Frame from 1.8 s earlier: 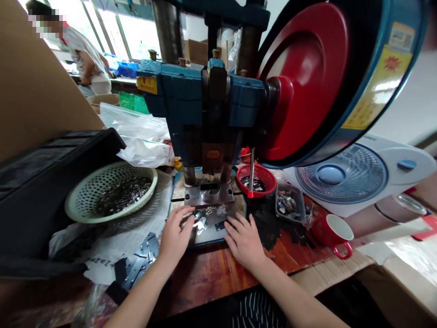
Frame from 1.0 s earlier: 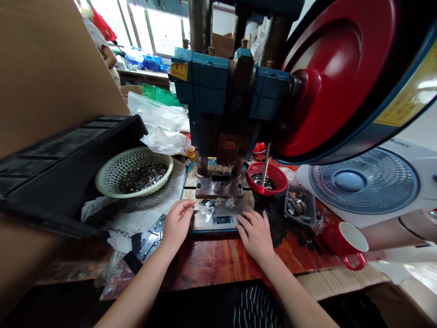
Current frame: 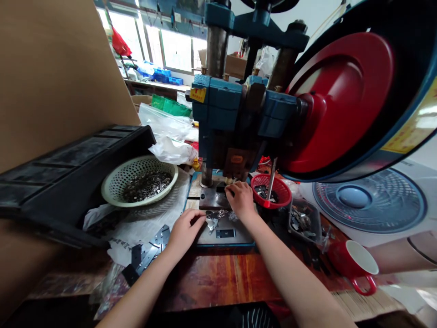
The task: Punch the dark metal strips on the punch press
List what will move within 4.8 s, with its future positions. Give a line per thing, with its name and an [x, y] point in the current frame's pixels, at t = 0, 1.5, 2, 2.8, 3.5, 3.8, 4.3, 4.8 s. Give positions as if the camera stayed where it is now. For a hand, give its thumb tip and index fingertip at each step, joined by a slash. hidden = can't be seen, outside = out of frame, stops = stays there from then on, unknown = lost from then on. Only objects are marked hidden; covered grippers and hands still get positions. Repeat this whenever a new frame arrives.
small shiny metal tab: [206, 217] [221, 186] [223, 185] hidden hidden hidden hidden hidden
left hand: [204, 217]/[205, 216] [220, 185]/[222, 186] [220, 185]/[222, 185] [210, 188]/[210, 186] [202, 202]/[198, 195] [202, 202]/[198, 196] [199, 202]/[195, 196] [201, 205]/[200, 198]
right hand: [228, 189]/[226, 190] [225, 197]/[225, 189] [225, 197]/[226, 189] [267, 200]/[255, 199] [273, 208]/[256, 208] [268, 204]/[256, 208] [272, 205]/[257, 208] [230, 188]/[232, 186]

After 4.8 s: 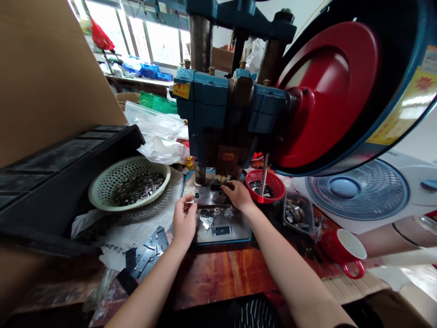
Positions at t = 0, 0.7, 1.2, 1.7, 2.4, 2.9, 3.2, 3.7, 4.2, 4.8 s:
dark metal strip: [221, 231] [221, 231] [221, 231] [218, 236] [203, 215] [208, 214] [211, 210] [219, 184] [220, 183] [219, 187]
left hand: [195, 204]/[193, 198] [218, 235]/[217, 228] [218, 240]/[221, 231] [213, 239]/[217, 236] [200, 219]/[199, 207] [205, 221]/[203, 205] [208, 211]/[209, 203] [215, 185]/[216, 181] [216, 185]/[221, 180] [204, 232]/[209, 222]
right hand: [223, 186]/[225, 184] [225, 213]/[222, 212] [222, 200]/[221, 201] [221, 192]/[220, 187] [223, 195]/[221, 187] [217, 217]/[211, 216] [220, 210]/[215, 207] [224, 185]/[223, 182] [224, 186]/[221, 182] [238, 211]/[234, 209]

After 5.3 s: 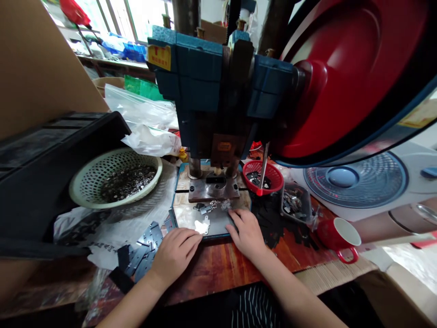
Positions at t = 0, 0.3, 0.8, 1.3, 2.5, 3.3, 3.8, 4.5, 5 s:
small shiny metal tab: hidden hidden hidden [189, 207] [213, 176] hidden hidden hidden hidden
left hand: [195, 241]/[202, 238] [198, 235]/[202, 225] [196, 241]/[200, 230] [187, 212]/[190, 205] [210, 177]/[212, 176] [205, 177]/[205, 173] [198, 228]/[200, 211] [198, 226]/[196, 222] [198, 226]/[197, 225]
right hand: [228, 225]/[228, 213] [228, 226]/[228, 214] [233, 235]/[228, 233] [226, 183]/[223, 185] [220, 185]/[217, 179] [232, 183]/[227, 180] [259, 192]/[248, 194] [224, 177]/[227, 179] [217, 207]/[214, 207]

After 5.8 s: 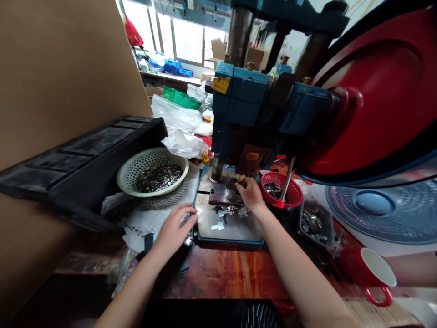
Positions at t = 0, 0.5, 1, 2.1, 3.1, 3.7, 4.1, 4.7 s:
dark metal strip: hidden [175, 227] [186, 226] [221, 233] [236, 182] stops
left hand: [193, 217]/[194, 214] [179, 230]/[176, 221] [180, 219]/[178, 213] [220, 232]/[221, 226] [233, 184]/[238, 178] [222, 208]/[221, 208] [221, 227]/[222, 225] [229, 216]/[230, 208]
right hand: [237, 184]/[236, 183] [247, 198]/[243, 198] [219, 229]/[213, 227] [230, 230]/[225, 232] [240, 185]/[238, 181] [255, 200]/[252, 198] [254, 227]/[252, 218] [253, 234]/[251, 224]

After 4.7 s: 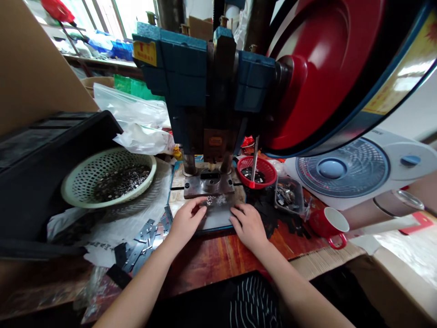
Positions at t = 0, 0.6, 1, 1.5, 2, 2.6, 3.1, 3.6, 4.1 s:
small shiny metal tab: [206, 203] [201, 205] [200, 204] [208, 173] [207, 173] hidden hidden hidden hidden
left hand: [206, 208]/[207, 200] [201, 207]/[202, 202] [199, 205]/[199, 202] [204, 174]/[206, 173] [204, 174]/[206, 173] [192, 178]/[191, 174] [185, 191]/[184, 185] [175, 194]/[175, 187] [200, 206]/[201, 201]
right hand: [233, 219]/[230, 211] [219, 184]/[217, 186] [209, 179]/[208, 178] [216, 180]/[212, 175] [211, 183]/[210, 176] [252, 183]/[239, 183] [254, 187]/[241, 187] [218, 173]/[221, 174] [215, 201]/[212, 201]

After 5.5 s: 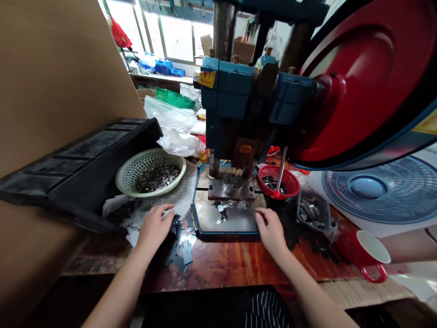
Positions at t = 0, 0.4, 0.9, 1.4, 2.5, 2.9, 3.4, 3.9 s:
dark metal strip: hidden [173, 222] [171, 224] [168, 227] [220, 238] [230, 236] [228, 241] [230, 242]
left hand: [176, 211]/[176, 208] [175, 224]/[171, 223] [174, 228]/[167, 223] [172, 217]/[166, 226] [219, 219]/[215, 211] [219, 228]/[218, 232] [224, 243]/[224, 240] [218, 255]/[217, 231]
right hand: [257, 215]/[254, 212] [258, 243]/[257, 231] [257, 242]/[255, 230] [258, 240]/[255, 229] [229, 240]/[222, 242] [231, 235]/[233, 235] [235, 235]/[230, 225] [244, 252]/[234, 252]

